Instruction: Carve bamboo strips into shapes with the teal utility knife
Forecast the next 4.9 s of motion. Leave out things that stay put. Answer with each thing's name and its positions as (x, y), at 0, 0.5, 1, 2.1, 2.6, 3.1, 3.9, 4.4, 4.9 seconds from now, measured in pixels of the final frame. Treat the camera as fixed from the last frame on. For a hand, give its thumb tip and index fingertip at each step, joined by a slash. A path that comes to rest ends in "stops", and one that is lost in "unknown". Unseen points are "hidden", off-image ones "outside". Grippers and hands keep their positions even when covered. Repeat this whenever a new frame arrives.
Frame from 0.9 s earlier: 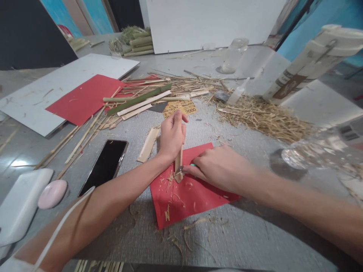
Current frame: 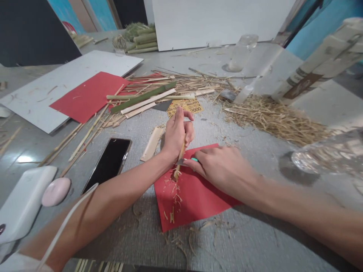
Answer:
short split bamboo piece: (180, 159) (179, 155) (179, 141) (187, 160) stops
left hand: (175, 102)/(192, 120) (180, 99)/(194, 126) (148, 85)/(179, 111) (202, 138)/(188, 153) (202, 140)/(184, 149) (201, 138)/(183, 147) (202, 136)/(183, 147) (202, 136)/(182, 143) (202, 136)/(184, 149)
right hand: (184, 161)/(203, 167) (186, 160)/(207, 166) (181, 175)/(199, 170) (187, 158)/(200, 159) (187, 160)/(202, 159) (189, 161)/(204, 166) (190, 157)/(201, 161) (191, 154)/(202, 158) (190, 161)/(201, 164)

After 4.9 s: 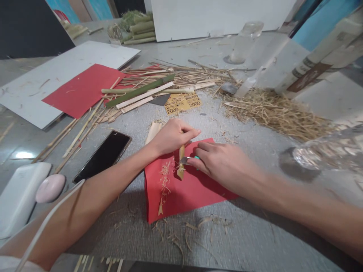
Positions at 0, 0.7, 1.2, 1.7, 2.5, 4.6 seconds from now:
teal utility knife: (196, 159) (197, 150) (196, 161) (196, 151) (196, 151) (204, 170)
right hand: (187, 157)/(199, 160) (189, 149)/(201, 154) (186, 163)/(199, 166) (189, 151)/(200, 156) (188, 155)/(199, 157) (211, 177)/(215, 184)

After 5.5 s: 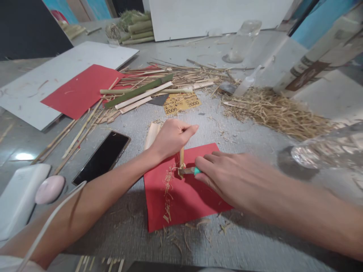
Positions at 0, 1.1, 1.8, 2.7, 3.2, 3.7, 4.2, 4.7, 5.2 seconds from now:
teal utility knife: (197, 171) (197, 172) (204, 171) (200, 166) (200, 167) (201, 169) (201, 170) (197, 171) (209, 167)
left hand: (198, 126)/(182, 144) (197, 126)/(177, 137) (198, 128)/(177, 138) (200, 127)/(183, 145) (200, 128)/(183, 145) (199, 127)/(182, 145) (199, 127)/(180, 144) (199, 127)/(181, 145) (199, 129)/(178, 139)
right hand: (198, 176)/(208, 179) (199, 176)/(208, 179) (217, 182)/(220, 188) (199, 172)/(207, 171) unknown

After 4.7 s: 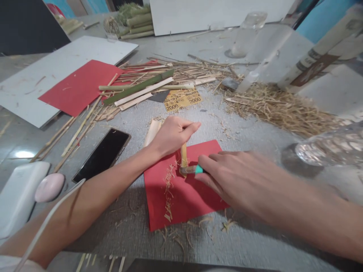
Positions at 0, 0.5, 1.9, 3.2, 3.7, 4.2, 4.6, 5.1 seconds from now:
short split bamboo piece: (184, 156) (186, 157) (189, 157) (189, 149) (189, 131) (197, 110) (177, 157) (178, 167)
teal utility knife: (199, 169) (212, 165) hidden (208, 166) (235, 118) (247, 143) (242, 157) (252, 156)
left hand: (201, 124)/(183, 143) (201, 126)/(179, 136) (202, 124)/(183, 141) (190, 127)/(198, 128) (183, 108)/(192, 101) (215, 122)/(204, 95) (200, 157)/(192, 158) (204, 164)/(197, 174)
right hand: (198, 175)/(214, 179) (212, 169)/(230, 180) unknown

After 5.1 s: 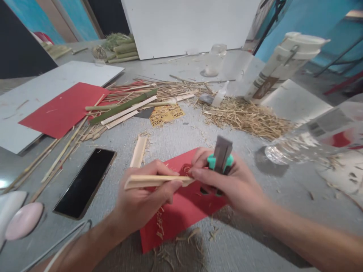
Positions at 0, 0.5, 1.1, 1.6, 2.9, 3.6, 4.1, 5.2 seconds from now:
short split bamboo piece: (159, 181) (157, 167) (164, 159) (169, 153) (178, 149) (186, 159) (178, 150) (178, 151)
teal utility knife: (220, 164) (215, 165) (210, 169) (217, 161) (195, 171) (211, 142) (200, 163) (205, 152)
left hand: (182, 176)/(177, 185) (170, 163)/(168, 171) (183, 174)/(180, 177) (182, 171)/(181, 178) (176, 166)/(175, 183) (178, 172)/(177, 193) (178, 166)/(178, 181) (177, 166)/(178, 173)
right hand: (190, 169)/(196, 178) (187, 172)/(181, 169) (181, 186)/(192, 178) (196, 164)/(208, 177) (188, 180)/(187, 170) (204, 149)/(209, 150) (197, 168)/(198, 169) (200, 157)/(197, 151)

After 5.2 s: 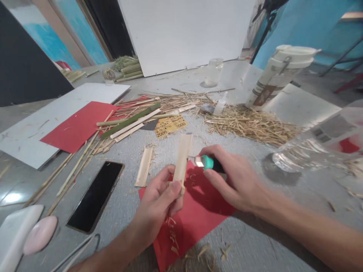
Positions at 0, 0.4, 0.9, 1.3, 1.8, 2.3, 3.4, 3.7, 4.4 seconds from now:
short split bamboo piece: (181, 162) (179, 163) (179, 162) (194, 176) (177, 162) (194, 175) (181, 166) (180, 163) (179, 162)
teal utility knife: (208, 162) (201, 168) (200, 174) (236, 130) (199, 176) (241, 127) (202, 168) (202, 167) (201, 165)
left hand: (181, 177)/(183, 184) (183, 180)/(182, 187) (181, 178)/(178, 184) (190, 195)/(190, 204) (180, 176)/(178, 185) (187, 191)/(187, 203) (176, 174)/(176, 194) (175, 173)/(173, 191) (174, 170)/(174, 189)
right hand: (203, 168)/(201, 162) (202, 168)/(202, 162) (197, 184)/(194, 172) (227, 133)/(227, 130) (196, 184)/(194, 172) (232, 131)/(230, 127) (199, 176)/(199, 162) (199, 173)/(199, 161) (198, 173)/(200, 161)

